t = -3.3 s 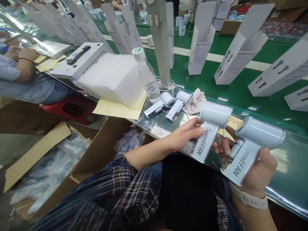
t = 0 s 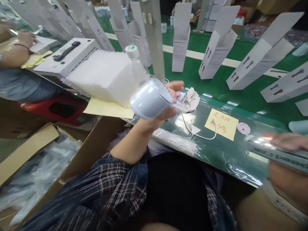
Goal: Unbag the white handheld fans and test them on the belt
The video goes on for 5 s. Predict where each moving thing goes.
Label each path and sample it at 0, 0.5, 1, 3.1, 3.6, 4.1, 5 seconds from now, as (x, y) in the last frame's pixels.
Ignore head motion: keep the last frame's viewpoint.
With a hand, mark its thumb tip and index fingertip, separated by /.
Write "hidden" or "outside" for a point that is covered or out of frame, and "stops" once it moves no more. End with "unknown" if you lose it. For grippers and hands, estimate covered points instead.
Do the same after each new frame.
pale blue handheld fan: (156, 100) (156, 128) (156, 154) (203, 161) (220, 123) hidden hidden
pale blue handheld fan: hidden (266, 159) (266, 159) hidden (243, 125) hidden hidden
pale blue handheld fan: (154, 104) (154, 104) (154, 104) (154, 104) (154, 104) (157, 103) (160, 106)
pale blue handheld fan: (173, 104) (173, 104) (173, 104) (173, 104) (173, 104) (173, 104) (173, 96)

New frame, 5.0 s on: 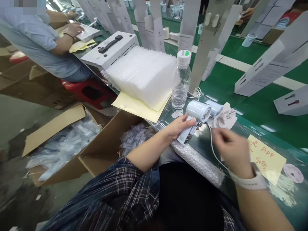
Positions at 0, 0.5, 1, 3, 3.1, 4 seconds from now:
pale blue handheld fan: (193, 119) (210, 150) (248, 180) (189, 133) (204, 134) (219, 131)
pale blue handheld fan: (211, 111) (231, 137) (261, 159) (213, 133) (227, 134) (239, 125)
white wiping cloth: (225, 117) (253, 137) (249, 211) hidden hidden hidden
white charging cable: (216, 156) (216, 156) (216, 156) (220, 176) (221, 186) (209, 177)
left hand: (198, 121)/(201, 120) (202, 156)/(220, 158) (258, 201)/(244, 180) (172, 128)/(200, 137) (189, 124)/(209, 138) (203, 125)/(221, 138)
right hand: (213, 133)/(211, 131) (258, 141)/(256, 142) (266, 201)/(287, 182) (233, 161)/(237, 169) (227, 167)/(229, 171) (214, 163)/(211, 173)

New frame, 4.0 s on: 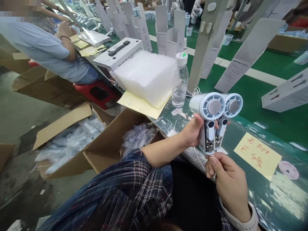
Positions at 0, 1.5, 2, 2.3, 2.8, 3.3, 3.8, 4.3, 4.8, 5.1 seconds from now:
pale blue handheld fan: (208, 119) (213, 124) (227, 133) (222, 133) (217, 135) (219, 132) (217, 133) (201, 125) (169, 118) (169, 120)
pale blue handheld fan: (228, 116) hidden (269, 157) (269, 158) (260, 160) (255, 157) (253, 156) (231, 139) (182, 117) (180, 117)
white wiping cloth: hidden (221, 107) (221, 107) (221, 107) (221, 107) (221, 107) (221, 107) (221, 107) (221, 107) (215, 114)
white charging cable: (201, 164) (206, 109) stops
left hand: (195, 114)/(214, 130) (215, 132)/(220, 131) (231, 160)/(224, 138) (228, 158)/(223, 139) (226, 149)/(218, 137) (227, 148)/(217, 137) (224, 154)/(218, 139) (200, 138)/(206, 138) (159, 112)/(179, 124) (161, 125)/(177, 127)

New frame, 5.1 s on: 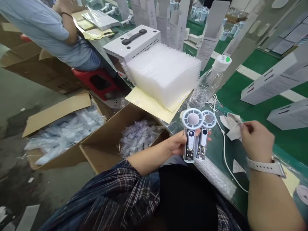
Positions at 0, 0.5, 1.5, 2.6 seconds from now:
pale blue handheld fan: (191, 131) (212, 154) hidden (272, 174)
pale blue handheld fan: (205, 130) (232, 153) hidden (305, 201)
white wiping cloth: (233, 126) (253, 160) (253, 178) hidden
left hand: (186, 137)/(197, 138) (216, 187)/(218, 172) unknown
right hand: (240, 125)/(240, 127) (256, 152)/(254, 146) (250, 162)/(252, 134) outside/(280, 187)

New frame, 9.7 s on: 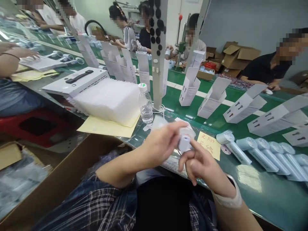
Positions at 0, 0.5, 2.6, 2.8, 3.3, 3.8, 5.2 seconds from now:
pale blue handheld fan: (185, 141) (205, 141) hidden hidden hidden hidden hidden
bubble wrap bag: (166, 125) (201, 139) hidden hidden hidden hidden hidden
pale blue handheld fan: (232, 146) (232, 146) (234, 143) (233, 144) (198, 139) (182, 143) hidden
bubble wrap bag: hidden hidden (155, 118) (161, 125) (162, 125) (156, 126) hidden
left hand: (177, 133)/(186, 123) (196, 157)/(204, 156) (181, 128)/(181, 121) (180, 140)/(181, 137) (183, 142)/(183, 139) (177, 132)/(180, 123) (205, 148)/(207, 153)
right hand: (185, 151)/(177, 146) (208, 128)/(205, 127) (243, 144)/(247, 142) (241, 146)/(247, 146) (199, 152)/(200, 149) (187, 153)/(187, 145) (187, 148)/(198, 122)

